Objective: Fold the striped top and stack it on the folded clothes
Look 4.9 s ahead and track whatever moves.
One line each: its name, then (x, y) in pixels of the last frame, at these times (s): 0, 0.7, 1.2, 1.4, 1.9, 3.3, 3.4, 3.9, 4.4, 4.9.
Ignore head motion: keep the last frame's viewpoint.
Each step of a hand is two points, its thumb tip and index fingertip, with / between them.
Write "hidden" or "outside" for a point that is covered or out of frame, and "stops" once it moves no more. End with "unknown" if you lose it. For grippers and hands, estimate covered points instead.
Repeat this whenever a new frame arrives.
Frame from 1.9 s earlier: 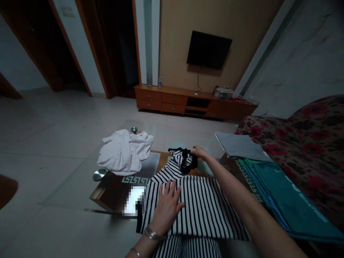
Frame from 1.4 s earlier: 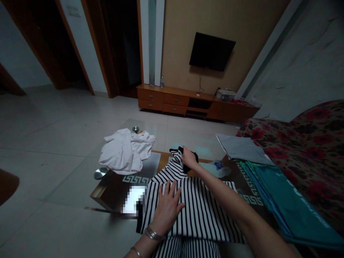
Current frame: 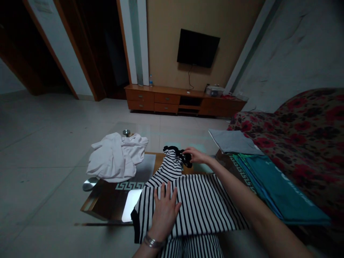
right hand: (189, 162)/(182, 155) (188, 161)/(192, 163) (194, 156)/(191, 154) (190, 145)/(189, 145) (177, 158)/(177, 152) (201, 196)/(189, 190) (195, 198)/(187, 198) (202, 201)/(197, 202) (184, 201)/(177, 197) (192, 221)/(182, 208)

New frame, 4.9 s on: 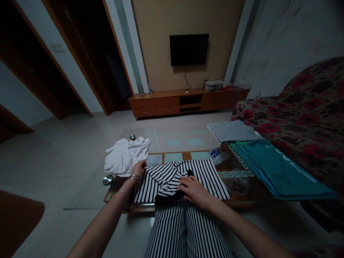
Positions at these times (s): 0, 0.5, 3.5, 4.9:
black-and-white striped top: (178, 181) (178, 180) (135, 190) (143, 186)
left hand: (142, 169)/(146, 167) (176, 183)/(179, 174) unknown
right hand: (184, 198)/(176, 188) (183, 183)/(180, 178) (121, 183)/(124, 171) (162, 159)/(164, 162)

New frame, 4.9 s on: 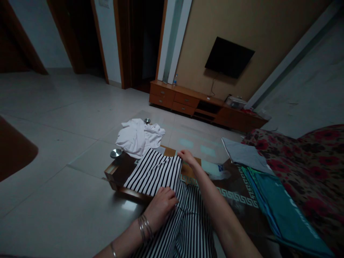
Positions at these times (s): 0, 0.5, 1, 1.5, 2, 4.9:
black-and-white striped top: (156, 173) (161, 173) (168, 174) (170, 176) (165, 175) (226, 146)
white shirt with green print: (139, 138) (139, 138) (139, 138) (139, 138) (139, 138) (187, 240)
left hand: (175, 202)/(176, 204) (151, 151)/(149, 152) (160, 154)/(159, 150) (164, 164)/(165, 156) (172, 188)/(177, 175) (187, 228)/(196, 213)
right hand: (179, 154)/(180, 157) (165, 180)/(166, 172) (170, 172)/(172, 165) (179, 170)/(182, 162) (179, 186)/(180, 180) (216, 209)/(208, 201)

